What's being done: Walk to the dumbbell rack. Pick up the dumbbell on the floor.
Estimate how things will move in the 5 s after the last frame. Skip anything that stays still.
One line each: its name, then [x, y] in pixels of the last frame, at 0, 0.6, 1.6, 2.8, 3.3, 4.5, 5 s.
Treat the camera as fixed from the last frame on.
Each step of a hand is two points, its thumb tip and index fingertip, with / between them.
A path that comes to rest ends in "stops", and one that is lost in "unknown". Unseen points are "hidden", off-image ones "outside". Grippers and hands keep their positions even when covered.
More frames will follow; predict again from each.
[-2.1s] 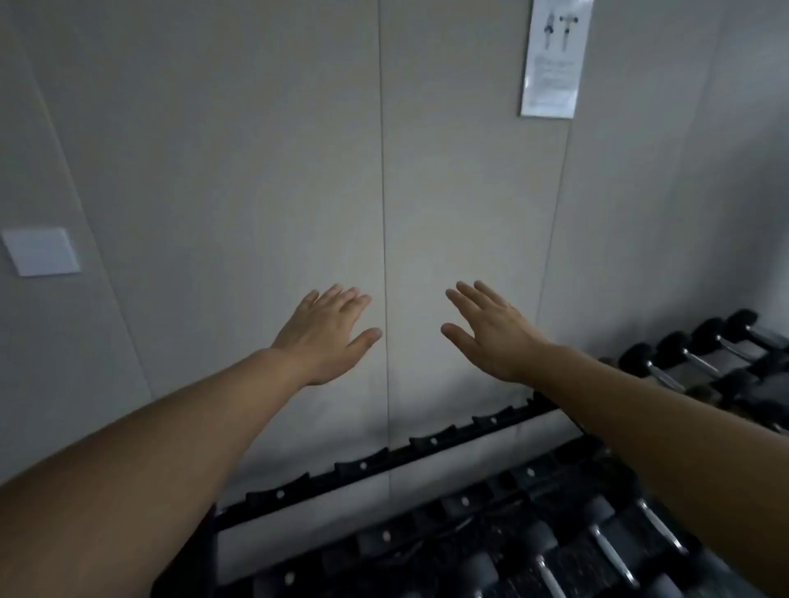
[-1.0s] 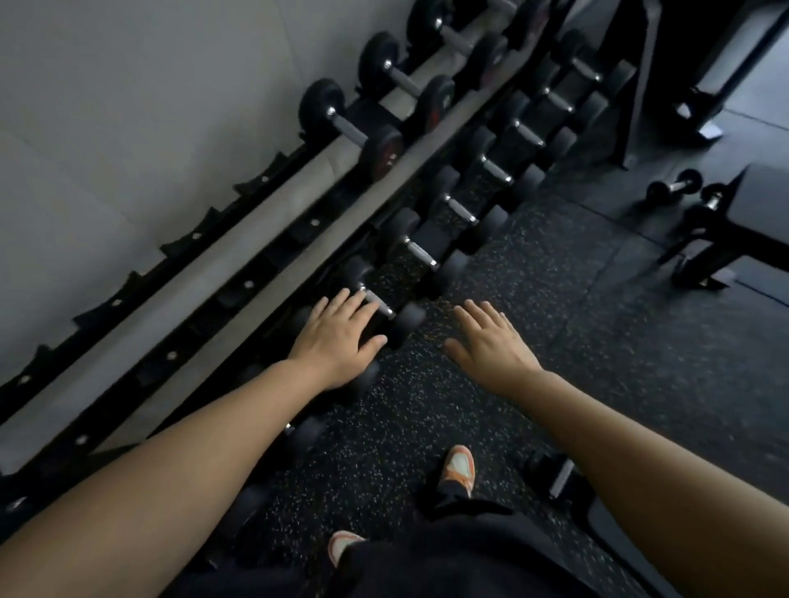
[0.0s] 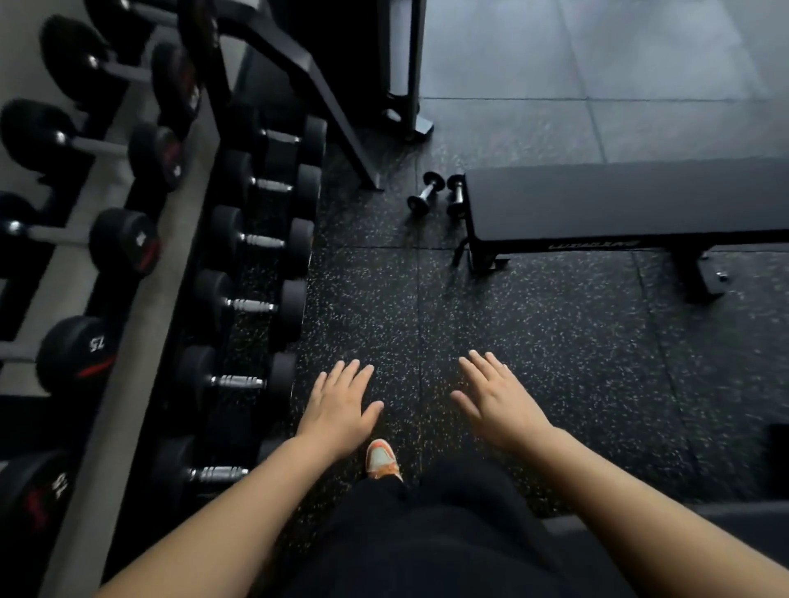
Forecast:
small black dumbbell with thin plates: [427, 194] [427, 194] [427, 194] [429, 194] [427, 197] [401, 79] [357, 79]
small black dumbbell with thin plates: [457, 197] [457, 197] [457, 197] [458, 194] [459, 201] [449, 53] [399, 23]
left hand: [379, 397]/[367, 359] [422, 211]/[410, 192] [415, 83]/[414, 77] [436, 192]/[427, 190] [437, 190]/[430, 194] [409, 66]/[403, 69] [354, 60]/[354, 65]
right hand: [454, 389]/[464, 353] [479, 203]/[485, 190] [445, 88]/[454, 89] [451, 192]/[461, 198] [452, 195]/[458, 199] [437, 47]/[443, 52] [384, 23]/[389, 24]

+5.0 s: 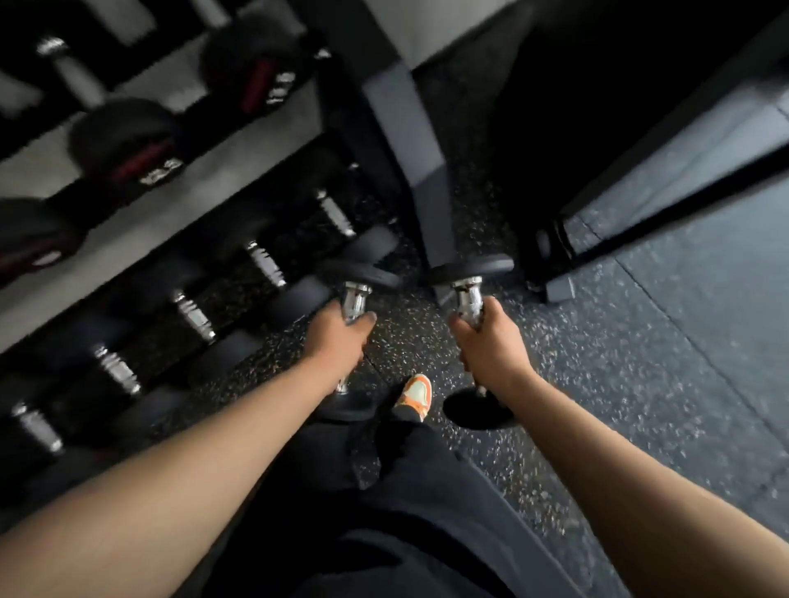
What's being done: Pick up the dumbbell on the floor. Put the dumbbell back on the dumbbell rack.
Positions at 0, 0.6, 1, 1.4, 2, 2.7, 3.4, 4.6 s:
small black dumbbell with thin plates: [349, 339] outside outside outside outside outside outside outside
small black dumbbell with thin plates: [475, 339] [3, 521] outside outside outside outside outside outside
left hand: [372, 311]/[359, 323] outside outside outside outside outside outside outside
right hand: [453, 317]/[464, 321] outside/[15, 493] outside outside outside outside outside outside

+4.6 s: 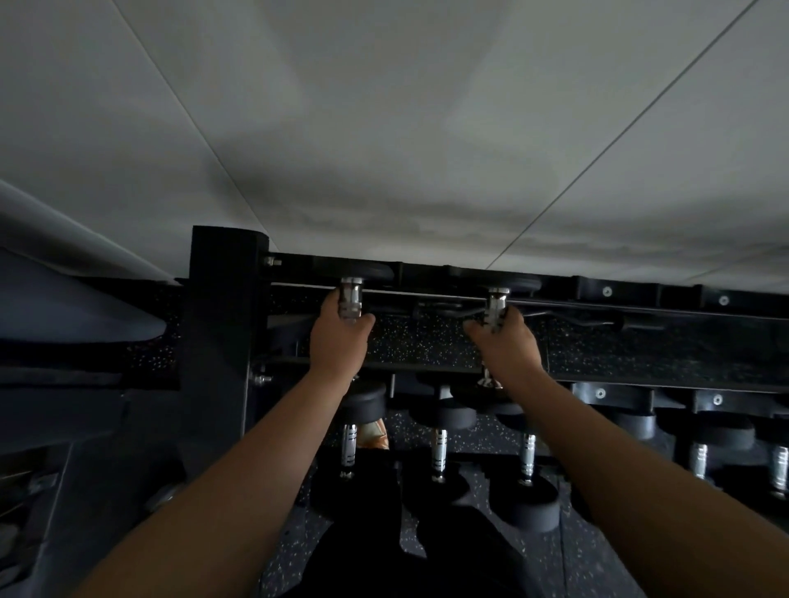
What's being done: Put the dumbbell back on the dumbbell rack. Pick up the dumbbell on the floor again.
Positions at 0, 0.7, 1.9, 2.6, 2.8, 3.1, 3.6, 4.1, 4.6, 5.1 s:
black dumbbell with thick round heads: [162, 554] [162, 554] [162, 554] [162, 554] [168, 551] [159, 557] [153, 561] [108, 578] outside outside
black dumbbell with thick round heads: [186, 516] [186, 516] [186, 516] [186, 516] [189, 514] [188, 514] [188, 514] [157, 531] [55, 584] outside
left hand: [368, 315]/[351, 291] [258, 479]/[214, 449] outside [161, 540]/[152, 537] [161, 532]/[164, 534] [152, 538]/[156, 541] [145, 541]/[149, 542] [98, 556]/[105, 559] outside outside
right hand: [466, 322]/[492, 317] [405, 413]/[428, 354] outside [176, 524]/[194, 505] [178, 519]/[192, 507] [172, 515]/[186, 506] [172, 511]/[183, 507] [140, 528]/[153, 524] [29, 577]/[45, 571] outside

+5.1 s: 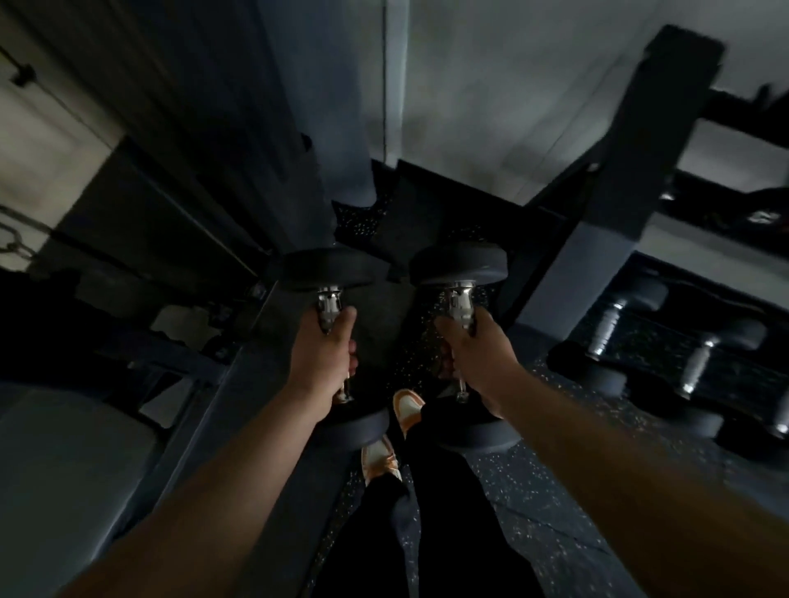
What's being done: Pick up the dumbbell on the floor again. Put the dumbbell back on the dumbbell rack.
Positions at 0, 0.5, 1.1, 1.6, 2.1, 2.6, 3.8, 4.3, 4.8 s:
black dumbbell with thick round heads: [335, 348] [529, 398] outside outside outside outside outside stops
black dumbbell with thick round heads: [462, 345] [771, 484] outside outside outside outside outside outside outside
left hand: [349, 306]/[342, 310] [567, 353]/[552, 357] outside outside outside outside outside outside outside
right hand: [438, 317]/[445, 323] [752, 426]/[748, 442] outside outside outside outside outside outside outside

